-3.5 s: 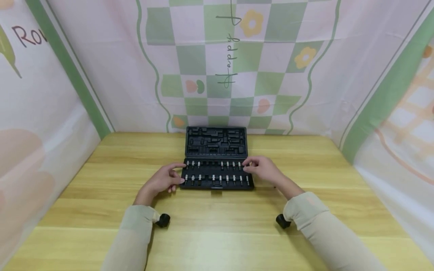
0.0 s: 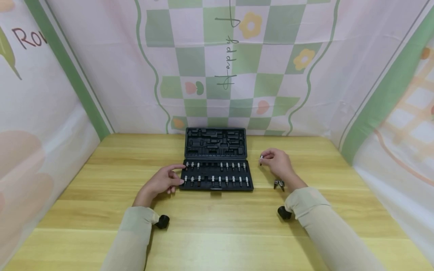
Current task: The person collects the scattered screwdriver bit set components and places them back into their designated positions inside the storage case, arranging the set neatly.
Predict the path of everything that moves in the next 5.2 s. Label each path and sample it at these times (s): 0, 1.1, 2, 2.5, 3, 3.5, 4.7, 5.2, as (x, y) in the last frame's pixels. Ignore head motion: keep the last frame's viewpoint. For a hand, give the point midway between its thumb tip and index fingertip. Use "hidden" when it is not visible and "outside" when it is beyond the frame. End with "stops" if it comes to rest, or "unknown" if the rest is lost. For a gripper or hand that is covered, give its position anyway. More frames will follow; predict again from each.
silver socket screwdriver bit: (261, 160) (237, 163) (226, 164) (220, 164) (217, 164) stops
right hand: (269, 158) (246, 162) (234, 162) (228, 162) (225, 162) stops

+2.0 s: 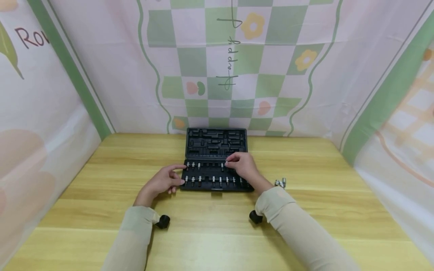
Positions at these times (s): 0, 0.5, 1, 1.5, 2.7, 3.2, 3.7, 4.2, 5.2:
silver socket screwdriver bit: (227, 164) (221, 164) (217, 164) stops
right hand: (234, 163) (229, 162) (226, 162) stops

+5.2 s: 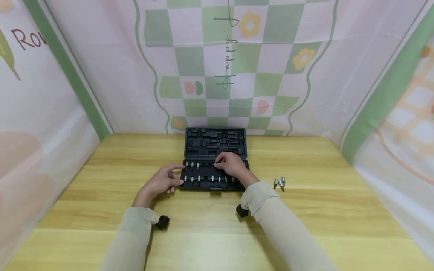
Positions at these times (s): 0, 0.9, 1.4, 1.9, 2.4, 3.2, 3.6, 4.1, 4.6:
right hand: (224, 164) (235, 164) (245, 164) (255, 166) (269, 169) (281, 173) (286, 175) (291, 180) (291, 180)

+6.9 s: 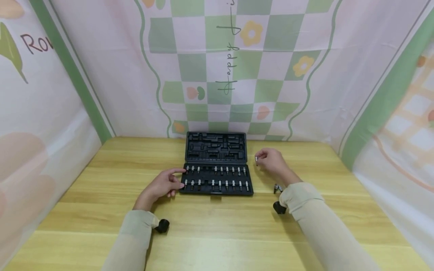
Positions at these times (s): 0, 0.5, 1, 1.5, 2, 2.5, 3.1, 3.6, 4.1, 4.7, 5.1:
silver socket screwdriver bit: (256, 160) (245, 160) (237, 162) (228, 163) (222, 166) (216, 166) (211, 167) stops
right hand: (266, 160) (254, 160) (247, 162) (237, 164) (230, 165) (225, 166) (220, 166) stops

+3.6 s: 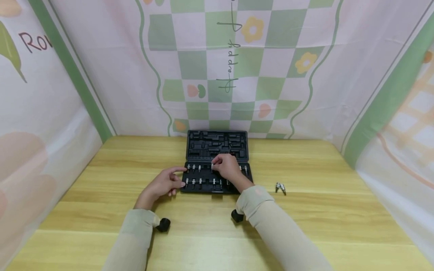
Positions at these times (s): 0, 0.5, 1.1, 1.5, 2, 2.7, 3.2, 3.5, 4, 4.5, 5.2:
right hand: (220, 165) (220, 166) (220, 165) (221, 163) (224, 162) (236, 162) (247, 166) (253, 169) (265, 173) (275, 177) (286, 182)

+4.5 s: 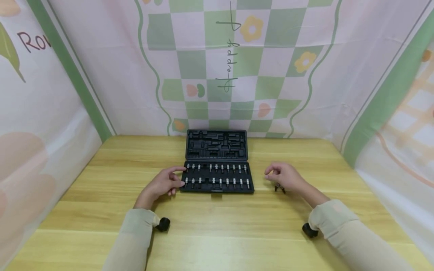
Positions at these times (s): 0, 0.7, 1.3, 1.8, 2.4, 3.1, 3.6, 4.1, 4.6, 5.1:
silver socket screwdriver bit: (283, 190) (283, 190) (282, 187) (282, 185) (283, 181) (281, 172) (274, 165) (265, 159) (254, 157) (244, 157)
right hand: (274, 176) (286, 182) (291, 185) (290, 184) (290, 180) (289, 171) (283, 164) (274, 158) (263, 156) (253, 156)

